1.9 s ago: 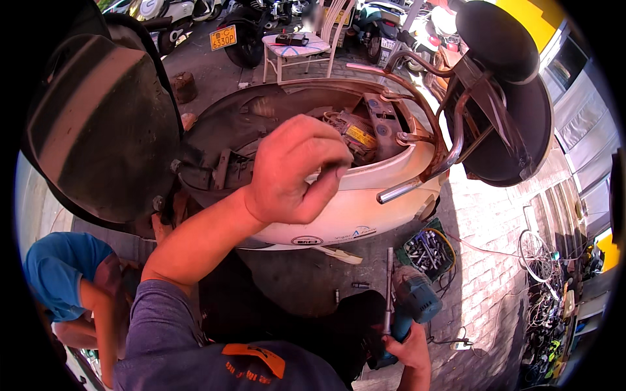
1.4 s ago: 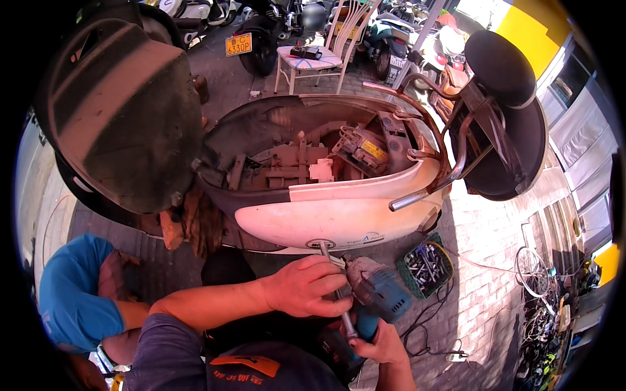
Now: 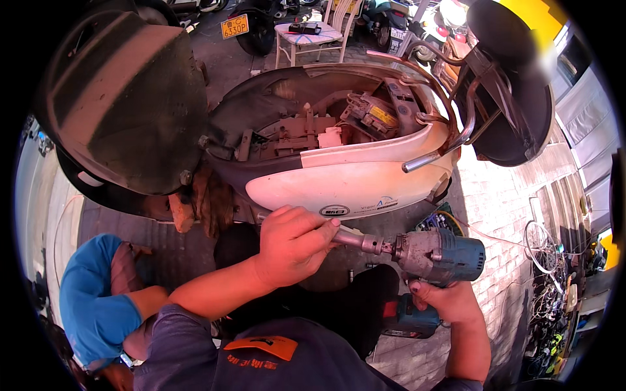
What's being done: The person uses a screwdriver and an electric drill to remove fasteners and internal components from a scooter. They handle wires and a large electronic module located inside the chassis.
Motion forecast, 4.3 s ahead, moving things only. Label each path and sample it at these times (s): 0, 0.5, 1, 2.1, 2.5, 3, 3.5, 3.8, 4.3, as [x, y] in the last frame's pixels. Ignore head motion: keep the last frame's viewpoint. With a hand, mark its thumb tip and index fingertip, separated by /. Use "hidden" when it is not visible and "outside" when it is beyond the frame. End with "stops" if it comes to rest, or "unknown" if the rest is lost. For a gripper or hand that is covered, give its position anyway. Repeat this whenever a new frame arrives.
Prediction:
teal cordless impact drill: [435, 266] [525, 144] [478, 56] [460, 36] [450, 30] [455, 35] [459, 24] [456, 28] [520, 77]
long metal socket extension: [340, 236] [427, 112] [410, 74] [393, 81] [388, 80] [392, 82] [396, 68] [397, 72] [418, 61]
left hand: [337, 241]/[340, 228] [424, 126]/[413, 113] [413, 97]/[413, 84] [369, 121]/[379, 105] [369, 123]/[377, 109] [373, 124]/[378, 110] [378, 102]/[380, 92] [379, 105]/[380, 96] [369, 69]/[374, 65]
right hand: [410, 288]/[413, 274] [507, 173]/[509, 169] [464, 67]/[478, 68] [447, 47]/[464, 55] [443, 47]/[460, 48] [448, 57]/[473, 62] [451, 41]/[470, 41] [451, 49]/[468, 45] [504, 80]/[508, 87]

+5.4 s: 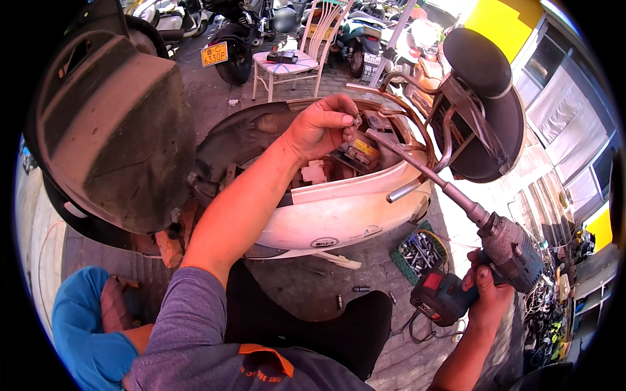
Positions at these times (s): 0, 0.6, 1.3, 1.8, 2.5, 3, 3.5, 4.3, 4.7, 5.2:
teal cordless impact drill: [499, 262] [503, 163] [421, 61] [423, 63] [437, 83] [458, 125] [450, 121] [451, 288] [439, 311] [436, 326]
long metal socket extension: [423, 169] [405, 130] [372, 100] [372, 103] [370, 116] [385, 130] [377, 123] [437, 207] [447, 247] [451, 271]
left hand: [349, 124]/[354, 118] [362, 131]/[371, 122] [360, 132]/[359, 124] [361, 132]/[357, 126] [349, 142]/[352, 132] [360, 143]/[359, 136] [353, 140]/[351, 127] [372, 141]/[366, 122] [365, 138]/[347, 131] [358, 154]/[339, 137]
right hand: [485, 267]/[485, 246] [486, 170]/[486, 165] [411, 76]/[430, 81] [413, 83]/[432, 89] [428, 103]/[434, 94] [448, 147]/[450, 128] [441, 144]/[445, 117] [457, 291]/[445, 279] [448, 311]/[439, 301] [445, 327]/[436, 321]

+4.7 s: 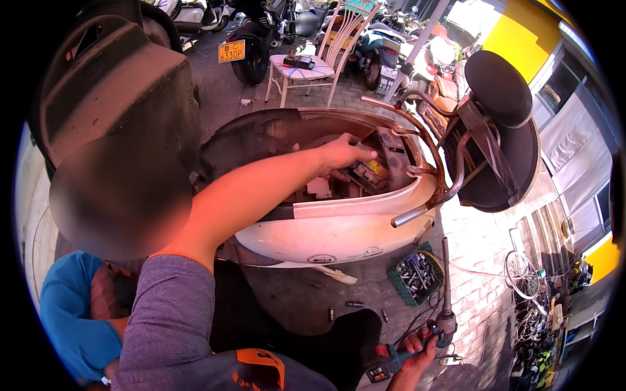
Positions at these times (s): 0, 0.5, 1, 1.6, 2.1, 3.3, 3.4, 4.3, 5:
teal cordless impact drill: [430, 337] [420, 346] [407, 347] [386, 340] [379, 335] [381, 334] [382, 335] stops
long metal socket extension: [446, 274] [441, 293] [410, 303] [366, 307] [349, 304] [346, 300] stops
left hand: [375, 156]/[358, 145] [366, 172]/[349, 151] [370, 154]/[355, 143] [362, 163]/[348, 148] [364, 155]/[354, 144] [355, 170]/[364, 153] [355, 172]/[366, 154] [367, 172]/[374, 161] [351, 171]/[360, 162]
right hand: [439, 337]/[431, 327] [434, 353]/[426, 346] [411, 349]/[407, 342] [397, 349]/[389, 346] [387, 341]/[375, 344] [384, 339]/[373, 341] stops

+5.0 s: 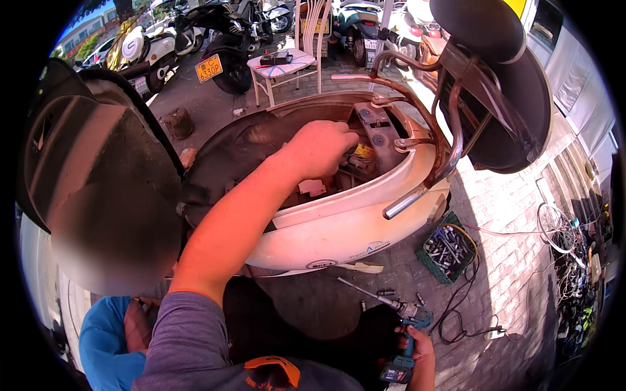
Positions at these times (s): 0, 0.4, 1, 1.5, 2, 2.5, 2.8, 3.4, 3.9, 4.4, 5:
teal cordless impact drill: [413, 330] [441, 347] [410, 364] [410, 357] stops
long metal socket extension: [369, 292] [421, 302] [422, 326] stops
metal electronic module with yellow label: [359, 156] [349, 150] [348, 149] [352, 151] [353, 148] [351, 146] [355, 150] [360, 147] [363, 145] [360, 146] [357, 145]
left hand: [338, 160]/[345, 148] [334, 158]/[339, 143] [337, 160]/[340, 144] [337, 170]/[341, 123] [347, 176]/[348, 124] [346, 170]/[350, 126] [349, 172]/[357, 128] [364, 169]/[366, 133] [356, 171]/[358, 133] [343, 166]/[354, 119] [353, 170]/[354, 120]
right hand: [412, 327]/[404, 327] [443, 342]/[436, 339] [415, 355]/[410, 355] [442, 320]/[442, 320] [358, 160]/[362, 145] [355, 154]/[359, 143] [358, 155]/[362, 146] [383, 147]/[376, 134] [366, 148]/[366, 138] [371, 151]/[372, 138] [371, 159]/[370, 146]

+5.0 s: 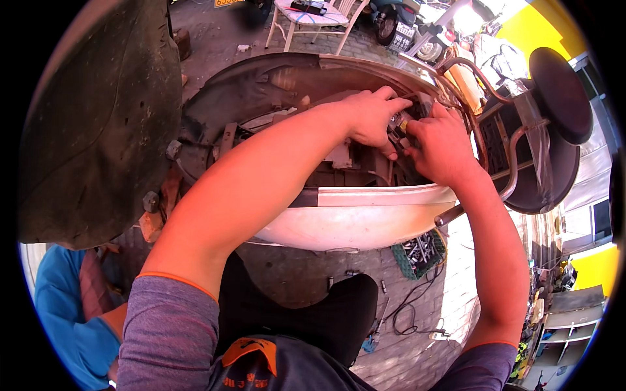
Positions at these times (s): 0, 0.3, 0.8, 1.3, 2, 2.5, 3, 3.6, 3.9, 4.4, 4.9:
metal electronic module with yellow label: [401, 131] [399, 132] [399, 132] [400, 132] [402, 134] [404, 133] [405, 134] [398, 129] [401, 120] [404, 121] [402, 112]
white wire connector: hidden hidden hidden hidden hidden hidden [419, 146] [406, 147] [411, 140] stops
left hand: [387, 154]/[402, 104] [386, 158]/[405, 108] [385, 156]/[404, 110] [384, 156]/[405, 111] [384, 158]/[407, 116] [384, 155]/[409, 114] [380, 149]/[407, 106] [373, 143]/[402, 105] [381, 116]/[392, 77] [403, 128]/[387, 111] [401, 125]/[388, 120]
right hand: [413, 151]/[417, 139] [412, 155]/[417, 142] [411, 150]/[414, 141] [413, 156]/[421, 145] [416, 157]/[420, 146] [419, 153]/[418, 142] [424, 157]/[429, 145] [419, 160]/[415, 138] [421, 152]/[417, 122] [421, 147]/[418, 127] [422, 144]/[415, 124]

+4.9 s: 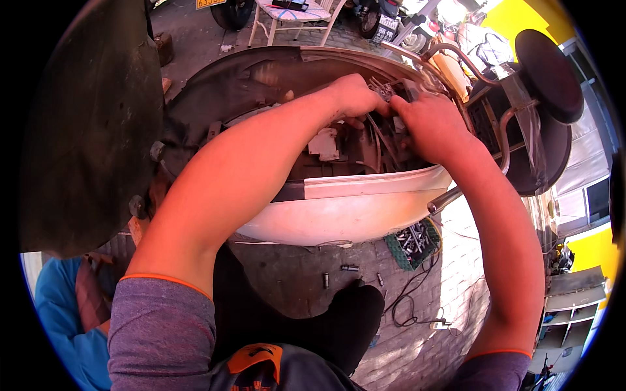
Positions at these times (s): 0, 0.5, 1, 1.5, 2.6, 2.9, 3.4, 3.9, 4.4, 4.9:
metal electronic module with yellow label: [389, 101] [392, 106] [392, 105] [392, 112] [379, 131] [379, 130] [374, 127] [379, 133] [377, 133] [392, 142]
white wire connector: [399, 124] hidden hidden hidden hidden [425, 144] [421, 132] [416, 120] [411, 109] hidden
left hand: [389, 114]/[376, 110] [392, 115]/[377, 107] [392, 116]/[376, 109] [394, 121]/[377, 103] [362, 136]/[346, 91] [359, 136]/[340, 91] [358, 135]/[339, 96] [360, 136]/[342, 95] [354, 135]/[346, 93] [375, 154]/[405, 149]
right hand: [411, 132]/[402, 111] [416, 132]/[385, 112] [417, 133]/[395, 118] [415, 138]/[404, 119] [414, 141]/[428, 139] [428, 159]/[436, 151] [406, 160]/[396, 136] [398, 118]/[392, 98] [457, 140]/[462, 125] [454, 145]/[462, 157]

